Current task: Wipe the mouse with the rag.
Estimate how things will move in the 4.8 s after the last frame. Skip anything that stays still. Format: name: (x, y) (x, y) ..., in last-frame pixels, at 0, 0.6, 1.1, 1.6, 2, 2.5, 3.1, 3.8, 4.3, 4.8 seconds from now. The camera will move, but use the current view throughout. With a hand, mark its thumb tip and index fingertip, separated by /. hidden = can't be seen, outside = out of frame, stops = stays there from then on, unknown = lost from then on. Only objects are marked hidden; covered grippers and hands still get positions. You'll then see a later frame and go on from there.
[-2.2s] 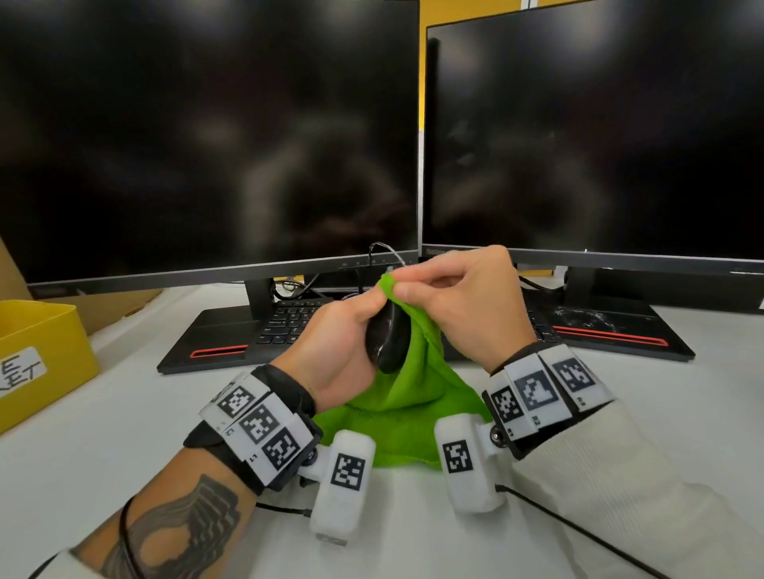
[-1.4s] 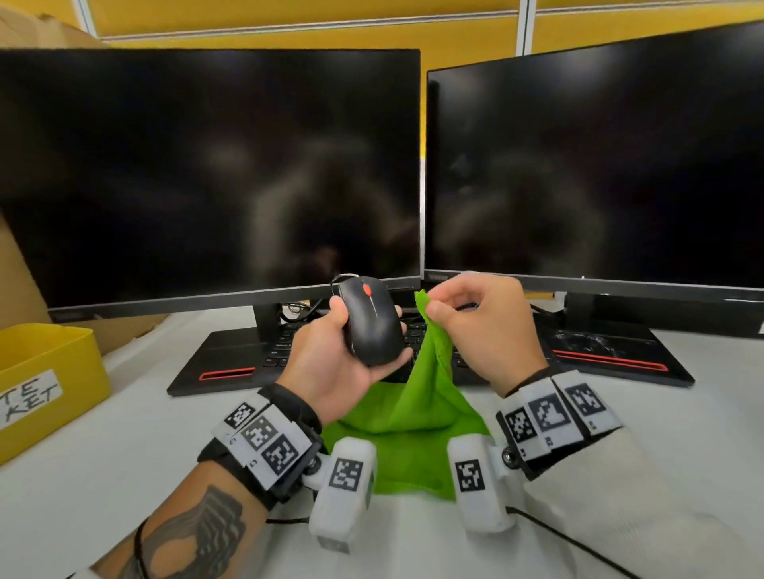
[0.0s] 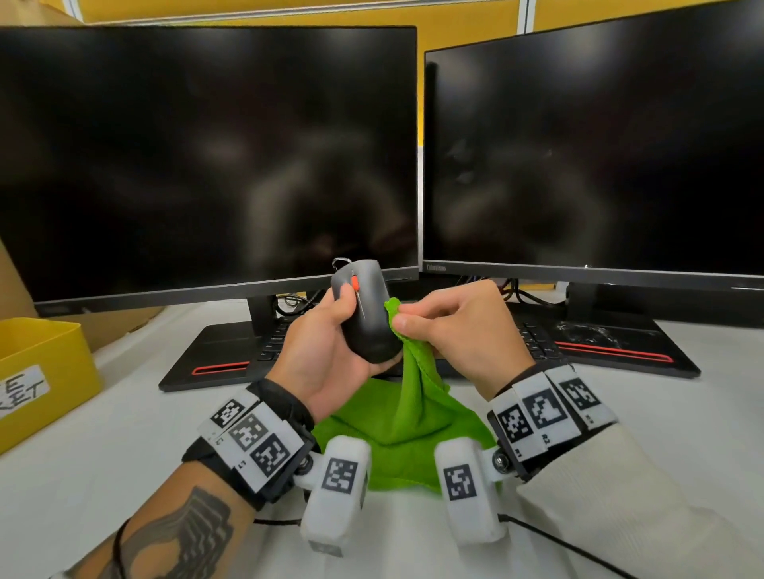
black wired mouse: (368, 310) (403, 342) (378, 321) (373, 329) (372, 330) (388, 340) (379, 350) (380, 338) (379, 309) (377, 314)
green rag: (408, 418) (419, 417) (422, 409) (409, 411) (408, 405) (411, 409) (412, 408) (408, 412) (403, 416) (406, 419)
left hand: (355, 283)/(378, 274) (414, 319)/(423, 286) (383, 293)/(394, 287) (385, 287)/(403, 295) (379, 284)/(407, 297) (391, 296)/(407, 305) (388, 306)/(408, 305) (378, 291)/(421, 300) (366, 284)/(416, 300) (360, 288)/(406, 300)
right hand: (392, 318)/(395, 309) (407, 281)/(409, 275) (438, 270)/(438, 284) (398, 298)/(392, 295) (408, 299)/(399, 301) (406, 289)/(402, 285) (391, 289)/(385, 284) (385, 306)/(382, 297) (370, 331)/(368, 321) (369, 336)/(375, 337)

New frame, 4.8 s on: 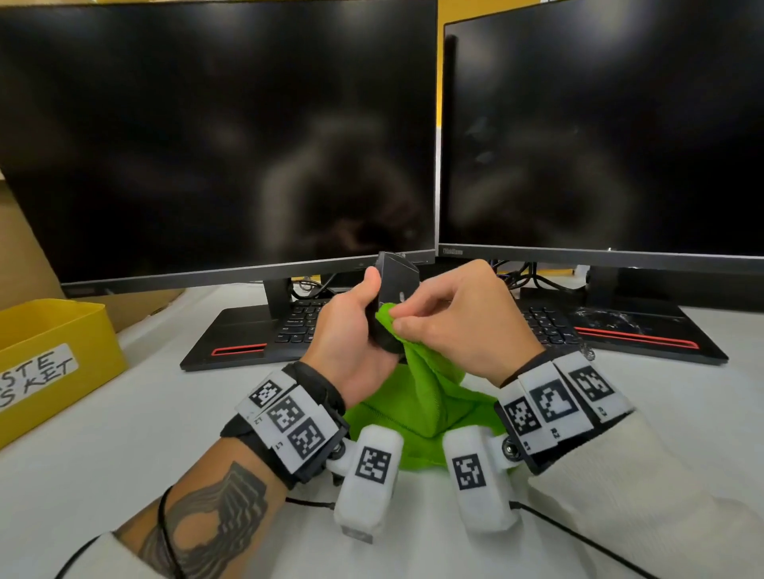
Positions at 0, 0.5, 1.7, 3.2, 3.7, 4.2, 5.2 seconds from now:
black wired mouse: (394, 296) (387, 296) (377, 297) (394, 293) (397, 296) (357, 276) (399, 281)
green rag: (424, 400) (425, 402) (428, 395) (425, 395) (435, 391) (419, 369) (429, 351)
left hand: (378, 270)/(424, 282) (365, 264)/(409, 274) (347, 268)/(389, 271) (367, 272)/(409, 281) (402, 272)/(385, 269) (358, 247)/(336, 255) (439, 318)/(388, 251)
right hand: (387, 318)/(393, 318) (398, 324)/(403, 325) (405, 310)/(413, 298) (436, 311)/(423, 303) (443, 293)/(440, 279) (398, 341)/(439, 321) (432, 278)/(426, 284)

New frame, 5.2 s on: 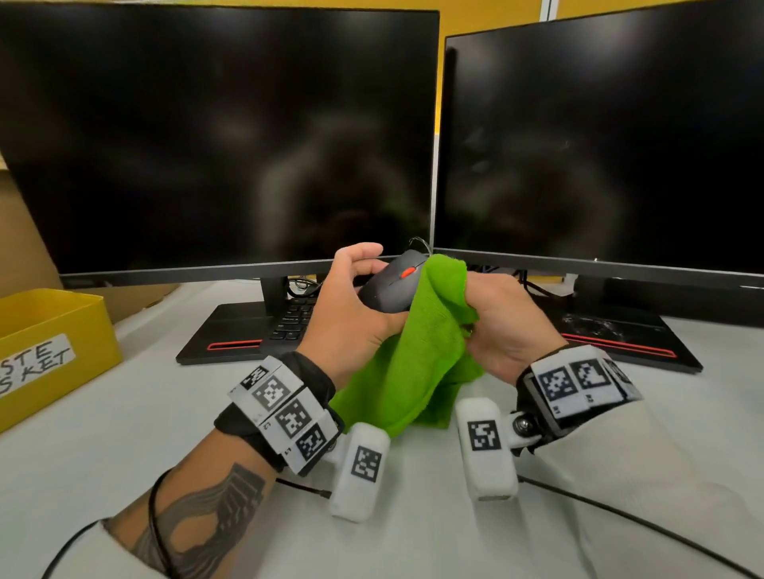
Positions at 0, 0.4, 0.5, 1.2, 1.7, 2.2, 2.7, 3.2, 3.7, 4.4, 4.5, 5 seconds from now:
black wired mouse: (393, 284) (409, 325) (416, 326) (370, 297) (379, 297) (376, 311) (355, 272) (405, 290) (440, 287) (429, 288) (426, 291) (463, 311)
green rag: (420, 352) (422, 376) (425, 378) (473, 359) (422, 348) (465, 353) (463, 331) (429, 368) (440, 363) (438, 360) (435, 361) (442, 377)
left hand: (430, 322)/(383, 255) (428, 366)/(412, 282) (419, 371)/(413, 288) (373, 346)/(366, 260) (410, 351)/(378, 260) (370, 356)/(369, 276) (375, 306)/(339, 242) (431, 334)/(403, 258) (429, 316)/(425, 268) (433, 328)/(421, 285) (434, 332)/(419, 289) (449, 394)/(442, 361)
right hand: (425, 282)/(419, 288) (433, 285)/(438, 309) (457, 278)/(465, 300) (555, 273)/(541, 273) (418, 281)/(404, 276) (500, 264)/(506, 266) (500, 253)/(477, 262) (438, 274)/(422, 282) (489, 260)/(468, 281) (459, 265)/(445, 266) (453, 269)/(443, 266) (488, 250)/(475, 258)

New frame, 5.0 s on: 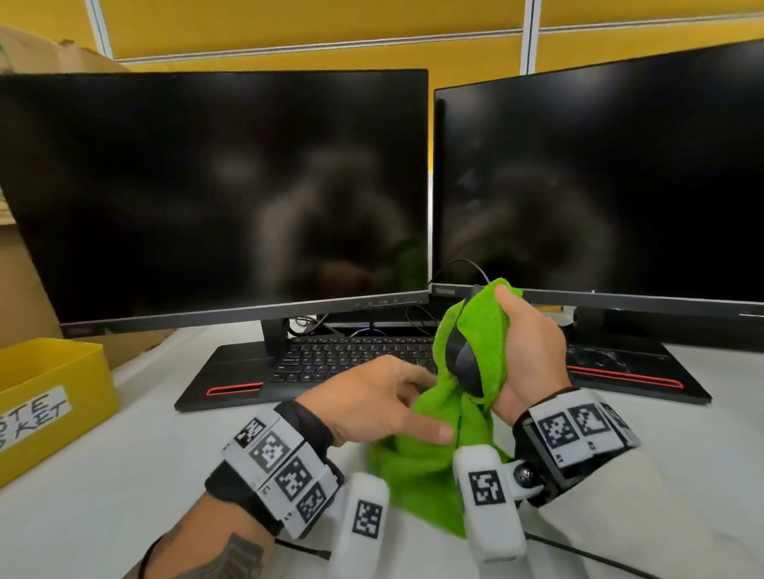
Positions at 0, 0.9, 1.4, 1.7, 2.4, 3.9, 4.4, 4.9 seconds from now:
black wired mouse: (466, 349) (444, 391) hidden hidden hidden hidden (418, 303) (421, 309)
green rag: (448, 418) (426, 367) (422, 387) (411, 366) (429, 330) (426, 355) (416, 350) (411, 349)
left hand: (456, 437)/(447, 400) (410, 327)/(403, 300) (440, 313)/(434, 328) (394, 299)/(411, 355) (405, 271)/(414, 281) (406, 299)/(441, 312) (422, 342)/(414, 287) (397, 309)/(398, 310)
right hand: (487, 287)/(475, 295) (453, 308)/(441, 316) (438, 307)/(417, 313) (434, 314)/(407, 308) (440, 317)/(426, 297) (450, 309)/(434, 304) (436, 323)/(424, 302) (433, 308)/(415, 288)

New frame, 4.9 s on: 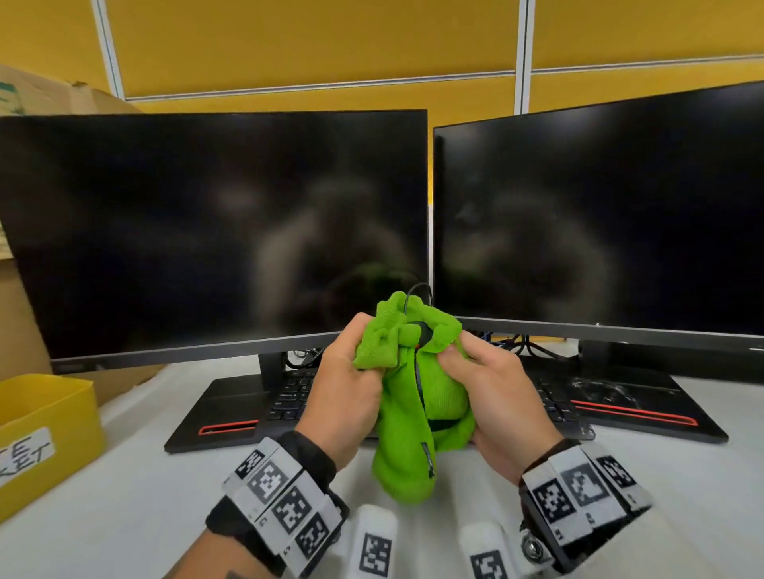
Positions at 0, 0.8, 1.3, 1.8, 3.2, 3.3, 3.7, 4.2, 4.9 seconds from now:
black wired mouse: (423, 346) hidden hidden (413, 336) (418, 328) (423, 328) (430, 337) (441, 337) (439, 336)
left hand: (398, 346)/(399, 347) (415, 344)/(397, 314) (392, 330)/(410, 330) (393, 332)/(399, 326) (394, 341)/(411, 336) (402, 344)/(411, 338) (437, 398)/(425, 342) (445, 402)/(437, 350) (440, 398)/(436, 349)
right hand: (435, 345)/(416, 324) (429, 349)/(418, 333) (422, 348)/(415, 331) (417, 369)/(405, 332) (433, 357)/(420, 373) (436, 351)/(425, 370) (429, 362)/(433, 375) (434, 362)/(446, 384) (439, 340)/(450, 382)

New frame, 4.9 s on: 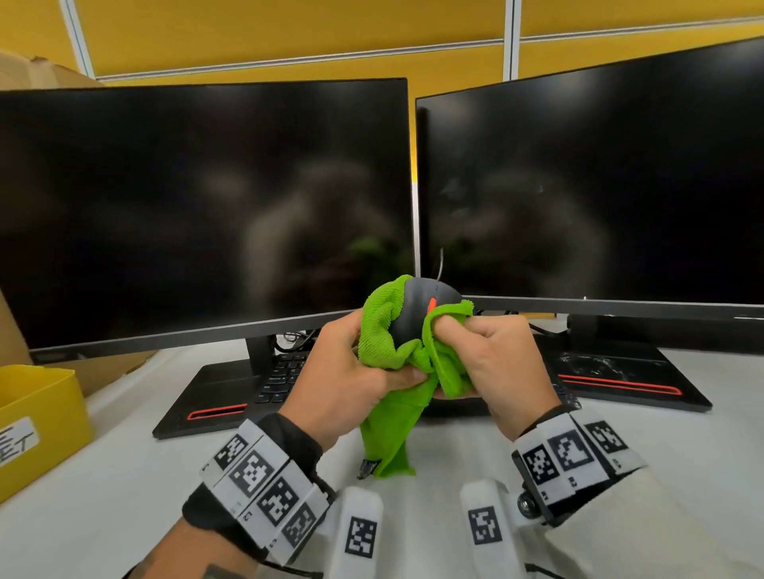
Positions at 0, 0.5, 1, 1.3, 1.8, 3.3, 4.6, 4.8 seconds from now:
black wired mouse: (423, 313) (414, 316) (407, 314) (411, 312) (406, 303) (391, 306) (433, 310) (426, 312)
green rag: (403, 364) (404, 357) (397, 357) (404, 353) (386, 364) (392, 378) (407, 418) (401, 419)
left hand: (424, 375)/(420, 326) (415, 353)/(415, 304) (409, 329)/(402, 293) (407, 354)/(411, 300) (389, 305)/(389, 299) (425, 362)/(400, 314) (424, 340)/(435, 340) (434, 370)/(429, 337)
right hand: (422, 317)/(435, 359) (429, 317)/(420, 314) (418, 333)/(403, 302) (426, 349)/(407, 304) (413, 343)/(394, 311) (416, 333)/(394, 340) (428, 353)/(420, 280) (431, 338)/(420, 278)

